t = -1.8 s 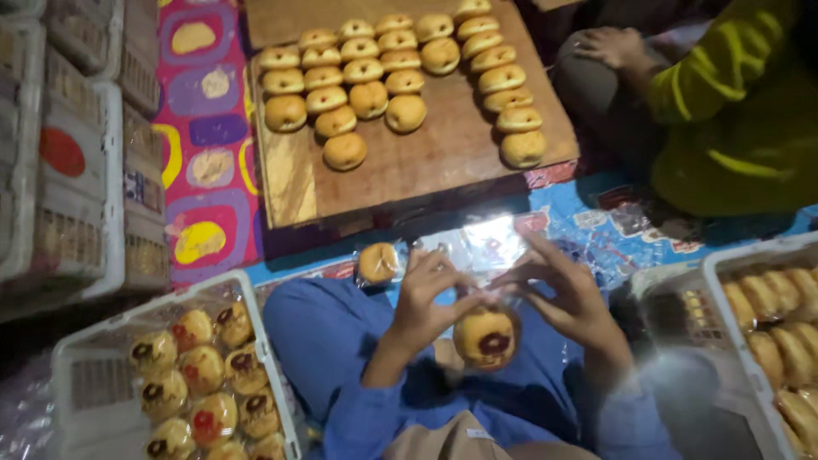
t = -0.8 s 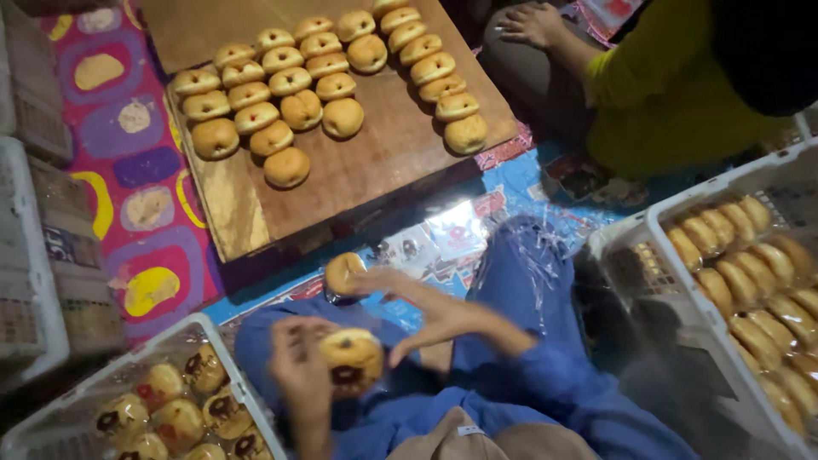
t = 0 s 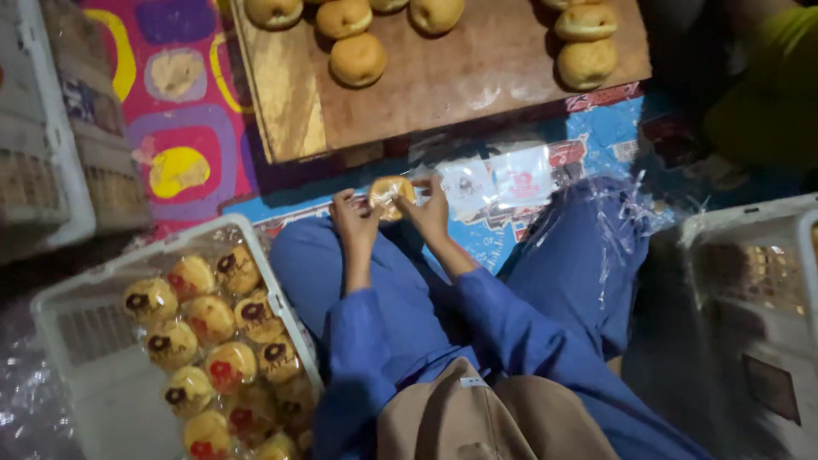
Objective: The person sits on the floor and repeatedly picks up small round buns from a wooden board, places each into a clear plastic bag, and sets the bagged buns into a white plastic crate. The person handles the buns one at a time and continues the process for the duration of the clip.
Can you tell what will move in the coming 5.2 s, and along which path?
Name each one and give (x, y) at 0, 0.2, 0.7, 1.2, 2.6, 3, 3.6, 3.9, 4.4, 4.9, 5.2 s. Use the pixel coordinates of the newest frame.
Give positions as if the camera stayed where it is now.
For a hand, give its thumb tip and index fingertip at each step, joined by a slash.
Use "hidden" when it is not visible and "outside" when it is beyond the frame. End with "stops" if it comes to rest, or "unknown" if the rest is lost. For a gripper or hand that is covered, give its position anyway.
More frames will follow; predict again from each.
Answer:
bun in clear printed bag: (390, 195) (395, 196) (546, 290) outside hidden hidden hidden hidden hidden hidden hidden
stack of bagged buns: (508, 248) (525, 251) (563, 259) outside hidden hidden hidden hidden hidden hidden hidden
round golden bun: outside outside outside outside outside outside outside outside (512, 219) (452, 228) (524, 305)
clear bag with brown logo: hidden hidden hidden hidden (438, 181) (439, 192) (373, 212) (394, 228) (420, 193) (445, 228) (529, 302)
left hand: (381, 202)/(359, 195) (398, 173)/(378, 186) (538, 299)/(526, 228) (730, 402)/(756, 307) (365, 283)/(368, 272) (441, 221)/(417, 202) (364, 207)/(362, 199) (367, 224)/(371, 200) (367, 193)/(391, 161) (443, 232)/(422, 177) (508, 242)/(497, 216)
right hand: (395, 198)/(418, 185) (400, 189)/(430, 186) (540, 300)/(584, 243) (805, 425)/outside (447, 161)/(446, 154) (468, 194)/(461, 190) (481, 24)/outside outside (511, 246)/(578, 165) (483, 266)/(534, 211) (544, 279)/(541, 266)

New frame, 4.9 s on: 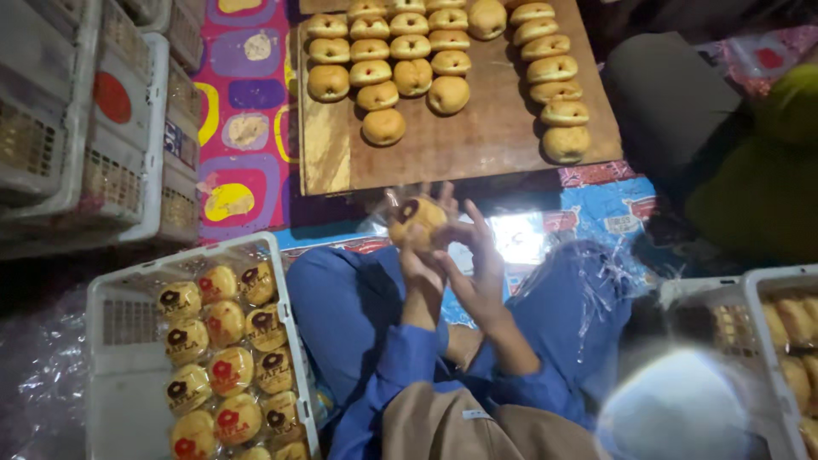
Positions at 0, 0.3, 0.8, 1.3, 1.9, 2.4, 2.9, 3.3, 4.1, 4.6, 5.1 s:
round golden bun: (417, 224) (468, 294) (476, 267) (399, 267) (406, 249) (410, 243) (413, 251) stops
clear bag with brown logo: (409, 217) (468, 285) (476, 268) (398, 266) (406, 251) (410, 244) (413, 251) stops
clear bag with brown logo: hidden hidden hidden hidden hidden hidden hidden (483, 240) (466, 296) (454, 278) (451, 288)
left hand: (411, 227)/(403, 191) (463, 244)/(457, 223) (466, 280)/(469, 260) (379, 221)/(376, 225) (391, 244)/(387, 241) (416, 241)/(401, 228) (427, 278)/(412, 255) (434, 267)/(428, 254) (457, 280)/(459, 288) (445, 277)/(466, 280) (441, 280)/(467, 287)
right hand: (436, 252)/(470, 202) (482, 265)/(476, 248) (481, 284)/(487, 272) (436, 266)/(429, 246) (484, 236)/(499, 243) (479, 231)/(491, 234) (483, 224)/(496, 222) (502, 237)/(497, 235) (476, 310)/(492, 278) (455, 308)/(454, 293) (449, 331)/(449, 309)

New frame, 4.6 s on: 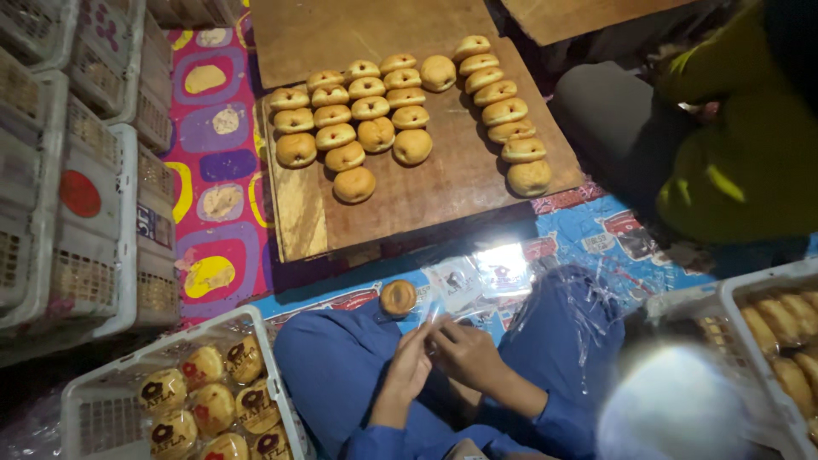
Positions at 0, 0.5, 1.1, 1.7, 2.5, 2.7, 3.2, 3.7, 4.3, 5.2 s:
round golden bun: (412, 146) (412, 146) (412, 146) (411, 131) (456, 269) (445, 275) (447, 272) (471, 304) (490, 349) (435, 381)
clear bag with brown logo: (435, 319) (432, 331) (454, 268) (304, 290) (386, 251) (422, 269) (447, 273) (470, 302) (494, 349) (434, 380)
left hand: (426, 319)/(448, 318) (423, 323)/(449, 326) (486, 321)/(487, 296) (280, 303)/(288, 291) (339, 254)/(362, 229) (378, 266)/(396, 240) (440, 288)/(451, 231) (419, 297)/(411, 272) (472, 335)/(459, 330) (404, 345)/(409, 346)
right hand: (439, 350)/(436, 336) (436, 377)/(432, 354) (449, 302)/(446, 282) (370, 142)/(371, 108) (454, 295)/(507, 211) (454, 309)/(482, 235) (468, 303)/(540, 222) (481, 327)/(468, 265) (481, 339)/(479, 324) (475, 383)/(461, 333)

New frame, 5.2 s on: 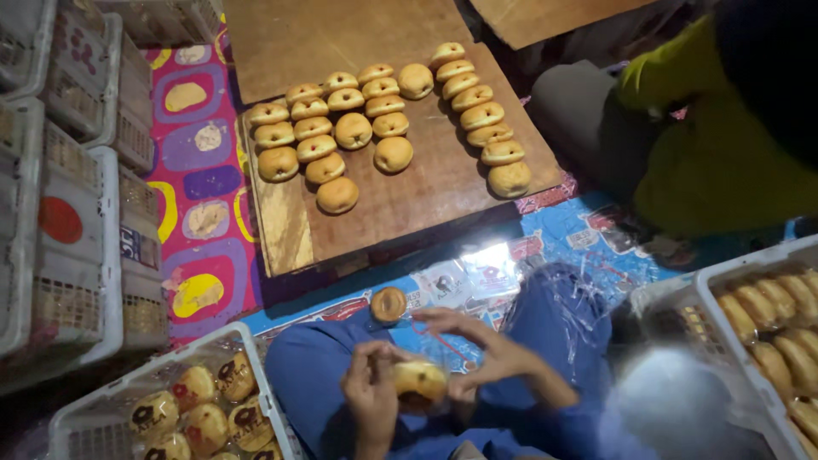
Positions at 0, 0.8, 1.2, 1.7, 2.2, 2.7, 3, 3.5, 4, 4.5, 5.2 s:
round golden bun: (417, 385) (375, 295) (384, 290) (373, 280) (406, 266) (379, 293) stops
round golden bun: (509, 179) (509, 179) (509, 179) (509, 179) (509, 179) (509, 179) (509, 179) (509, 179) (512, 187) (430, 277) (450, 316)
clear bag with brown logo: (414, 383) (375, 295) (384, 290) (373, 280) (406, 266) (379, 293) stops
clear bag with red logo: hidden hidden hidden hidden hidden (483, 264) (478, 265) (455, 249) (390, 272) (425, 271) (443, 308)
left hand: (386, 351)/(392, 351) (365, 308)/(356, 314) (405, 295)/(367, 266) (384, 280)/(362, 270) (421, 271)/(405, 255) (393, 304)/(368, 280) (448, 266)/(406, 235) (444, 238)/(449, 226) (366, 259)/(378, 249) (403, 268)/(397, 238) (416, 289)/(418, 275)
right hand: (455, 385)/(441, 337) (377, 302)/(391, 285) (474, 265)/(477, 248) (444, 311)/(447, 292) (453, 294)/(465, 262) (476, 260)/(482, 253) (492, 260)/(491, 262) (470, 274)/(472, 237) (497, 196)/(543, 170) (427, 307)/(450, 238) (474, 333)/(448, 278)

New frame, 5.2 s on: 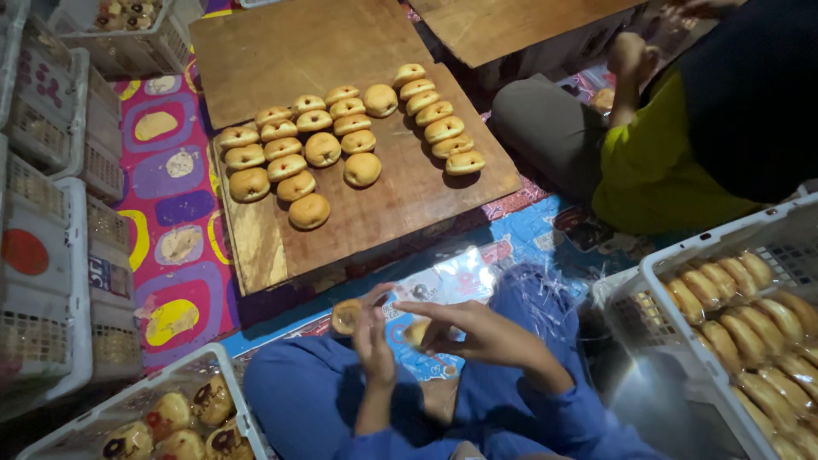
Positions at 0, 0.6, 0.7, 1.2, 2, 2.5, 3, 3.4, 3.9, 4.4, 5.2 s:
round golden bun: hidden hidden hidden hidden hidden hidden (336, 417) (439, 339) hidden hidden hidden
round golden bun: (348, 317) (348, 317) (348, 317) (348, 317) (348, 317) (346, 363) (344, 436) (448, 358) hidden hidden hidden
round golden bun: (421, 335) (433, 356) (422, 358) (381, 374) (329, 339) (361, 322) (358, 453) (450, 380) outside hidden hidden
clear bag with brown logo: hidden hidden hidden hidden hidden hidden (336, 417) (439, 339) hidden hidden hidden
clear bag with brown logo: (348, 317) (348, 317) (348, 317) (348, 317) (348, 317) (346, 363) (344, 436) (448, 358) hidden hidden hidden
clear bag with red logo: (412, 327) (429, 352) (419, 353) (381, 374) (329, 339) (361, 322) (358, 453) (451, 380) outside hidden hidden
left hand: (385, 311)/(386, 297) (416, 343)/(406, 336) (400, 341)/(392, 330) (355, 344)/(352, 346) (324, 354)/(310, 356) (366, 298)/(359, 317) (367, 443)/(317, 372) (448, 408)/(419, 319) (514, 366)/(528, 319) (410, 367)/(412, 330) (338, 410)/(326, 388)
right hand: (443, 349)/(413, 297) (421, 346)/(418, 331) (414, 344)/(413, 329) (423, 374)/(405, 316) (344, 343)/(355, 345) (360, 313)/(384, 309) outside/(339, 397) (444, 399)/(440, 334) outside outside (457, 269)/(458, 268)

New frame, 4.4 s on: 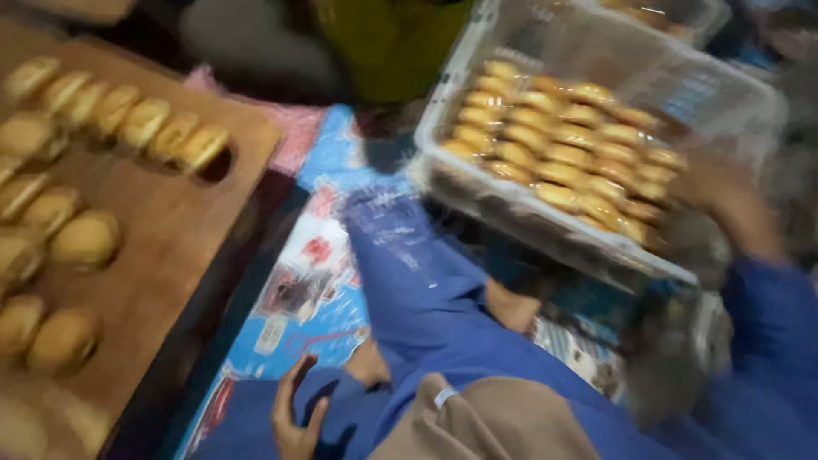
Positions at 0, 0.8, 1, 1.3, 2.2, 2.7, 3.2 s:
round golden bun: (202, 149) (202, 149) (202, 149) (202, 149) (202, 149) (239, 170) (245, 395)
clear bag with red logo: (316, 249) (316, 249) (329, 240) (312, 266) (233, 307) (215, 410) (216, 370)
left hand: (327, 392)/(305, 357) outside (338, 387)/(317, 372) (317, 276)/(292, 266) (224, 314)/(222, 298) (194, 435)/(207, 403) (191, 393)/(198, 325)
right hand: (659, 174)/(666, 177) (315, 238)/(316, 235) (313, 221)/(317, 221) (341, 253)/(336, 257) (312, 335)/(292, 318) (227, 192)/(237, 138) (279, 406)/(258, 349)

